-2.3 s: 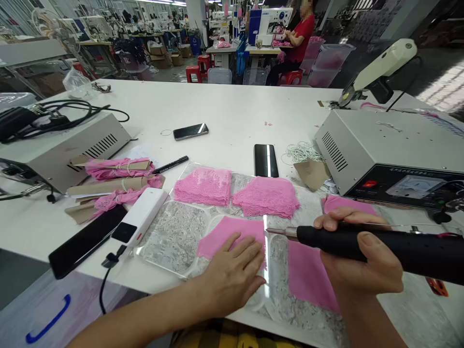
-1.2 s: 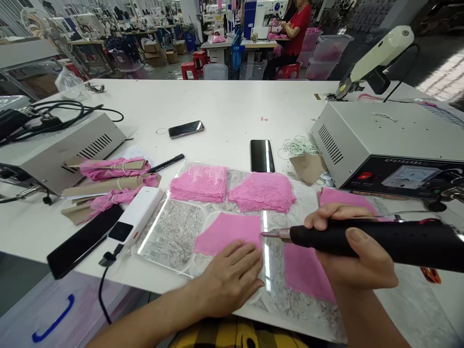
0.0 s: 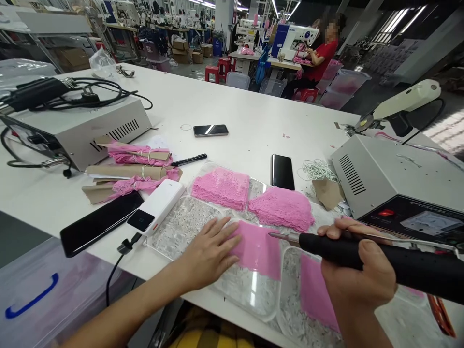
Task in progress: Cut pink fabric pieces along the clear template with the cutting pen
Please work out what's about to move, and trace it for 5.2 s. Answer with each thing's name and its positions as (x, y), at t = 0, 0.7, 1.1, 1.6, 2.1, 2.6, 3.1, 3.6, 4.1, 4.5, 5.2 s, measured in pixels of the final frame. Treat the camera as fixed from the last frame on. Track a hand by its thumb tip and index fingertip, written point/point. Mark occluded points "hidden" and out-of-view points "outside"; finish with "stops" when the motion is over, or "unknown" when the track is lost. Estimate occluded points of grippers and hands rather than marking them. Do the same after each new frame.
black cutting pen with metal tip: (377, 261) (358, 250) (346, 245) (335, 240) (311, 238) (305, 235) (302, 239) (297, 241) (285, 246) (282, 249) outside
left hand: (237, 256)/(242, 236) (243, 260)/(246, 233) (244, 260)/(245, 231) (243, 259)/(242, 230) (217, 278)/(225, 255) (217, 280)/(224, 257) (212, 285)/(220, 261) (208, 289)/(216, 267) (209, 291)/(218, 266) (210, 291)/(218, 267) (275, 293)/(288, 286)
right hand: (360, 245)/(351, 236) (338, 237)/(336, 233) (328, 231)/(324, 223) (318, 229)/(316, 223) (303, 228)/(297, 220) (296, 227)/(293, 219) (294, 230)/(289, 222) (295, 234)/(290, 227) (277, 237)/(272, 229) (269, 239)/(267, 235) outside

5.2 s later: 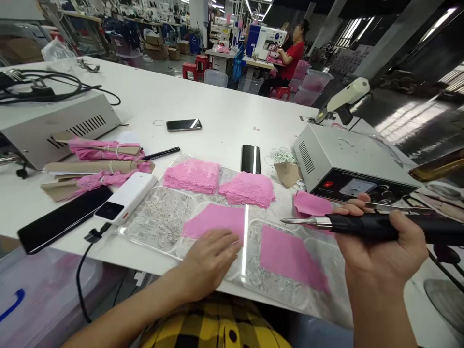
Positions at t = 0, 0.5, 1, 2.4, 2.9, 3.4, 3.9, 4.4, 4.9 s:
black cutting pen with metal tip: (388, 227) (394, 227) (385, 226) (362, 228) (434, 257) (424, 254) (460, 279) (442, 274) (451, 278)
left hand: (232, 255)/(243, 248) (270, 252)/(274, 242) (270, 251)/(275, 242) (269, 254)/(273, 241) (267, 251)/(272, 241) stops
right hand: (389, 215)/(369, 201) (369, 215)/(363, 209) (359, 216)/(356, 211) (333, 216)/(333, 211) (399, 243)/(395, 236) (387, 239)/(385, 234) (421, 261)/(413, 251) (407, 258)/(403, 249) (415, 262)/(409, 252)

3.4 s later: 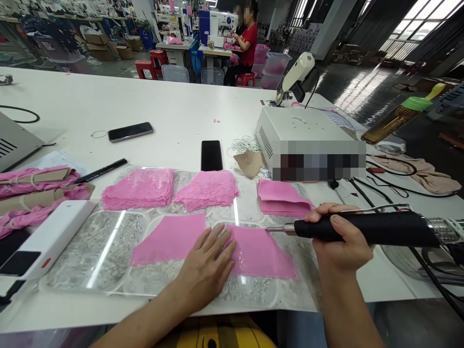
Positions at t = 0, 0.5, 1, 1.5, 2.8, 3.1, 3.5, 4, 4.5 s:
black cutting pen with metal tip: (366, 229) (399, 249) (384, 247) (392, 249) (396, 279) (403, 288) (413, 301) (428, 319) (436, 324)
left hand: (231, 257)/(237, 243) (232, 257)/(237, 244) (231, 257)/(237, 244) (229, 256)/(236, 243) (223, 259)/(233, 252) (217, 290)/(228, 275) (215, 293)/(230, 279) (208, 288)/(233, 280) (207, 290)/(233, 281)
right hand: (335, 220)/(333, 214) (366, 237)/(359, 227) (354, 236)/(351, 227) (361, 238)/(356, 229) (411, 280)/(416, 271) unknown

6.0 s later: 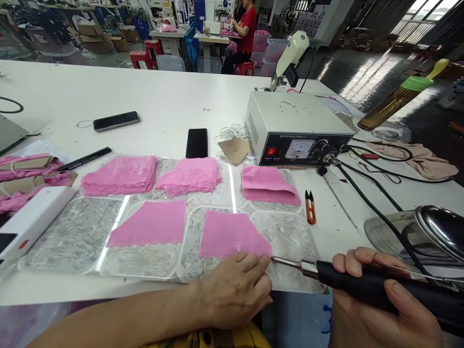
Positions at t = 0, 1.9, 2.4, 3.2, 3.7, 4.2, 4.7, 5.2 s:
black cutting pen with metal tip: (388, 291) (369, 280) (359, 271) (348, 258) (361, 280) (307, 240) (302, 234) (297, 230)
left hand: (274, 299)/(261, 284) (269, 292)/(262, 288) (270, 293)/(262, 286) (270, 290)/(263, 286) (211, 271)/(214, 258) (200, 285)/(207, 257) stops
right hand: (388, 288)/(383, 269) (383, 280)/(380, 266) (377, 272)/(375, 261) (356, 260)/(356, 249) (375, 284)/(375, 272) (303, 234)/(309, 222) (298, 228)/(302, 217) (296, 228)/(299, 217)

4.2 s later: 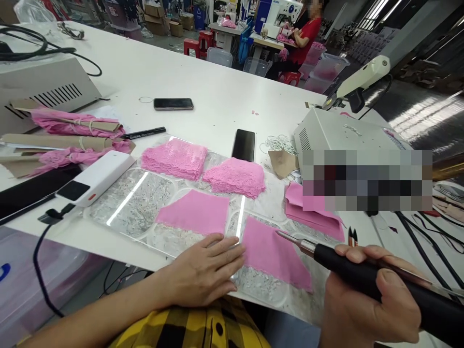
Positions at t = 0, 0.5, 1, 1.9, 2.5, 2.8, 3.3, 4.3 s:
black cutting pen with metal tip: (381, 286) (371, 275) (364, 269) (344, 259) (326, 256) (314, 253) (312, 252) (353, 278)
left hand: (239, 286)/(247, 261) (237, 289)/(247, 263) (237, 289)/(247, 261) (238, 292)/(244, 264) (237, 294)/(243, 267) (237, 295)/(242, 267) (236, 294)/(242, 267) (234, 294)/(239, 273)
right hand: (377, 278)/(386, 268) (370, 269)/(375, 259) (367, 268)/(371, 257) (348, 256)/(356, 248) (334, 254)/(342, 246) (322, 249)/(330, 242) (320, 248)/(327, 241) (365, 273)/(370, 270)

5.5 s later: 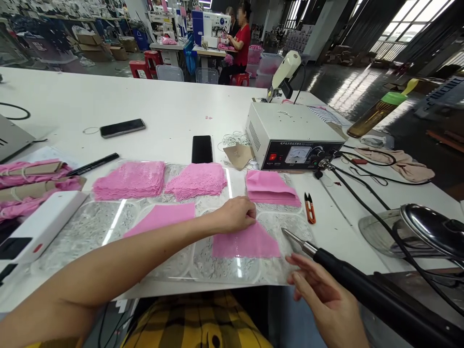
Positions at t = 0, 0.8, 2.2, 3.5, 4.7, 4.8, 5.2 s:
pink lace fabric piece: (244, 241) (229, 244) (159, 232) (133, 240) (70, 176) (70, 173) (70, 173)
left hand: (250, 220)/(251, 224) (244, 226)/(250, 221) (142, 245)/(144, 250) (128, 243)/(131, 247) (108, 184)/(119, 188) (135, 186)/(143, 191) (181, 190)/(179, 189)
right hand: (293, 276)/(290, 256) (247, 238)/(245, 218) (202, 232)/(213, 233) (189, 243)/(201, 245) (183, 182)/(180, 184) (197, 182)/(194, 183) (202, 186)/(201, 186)

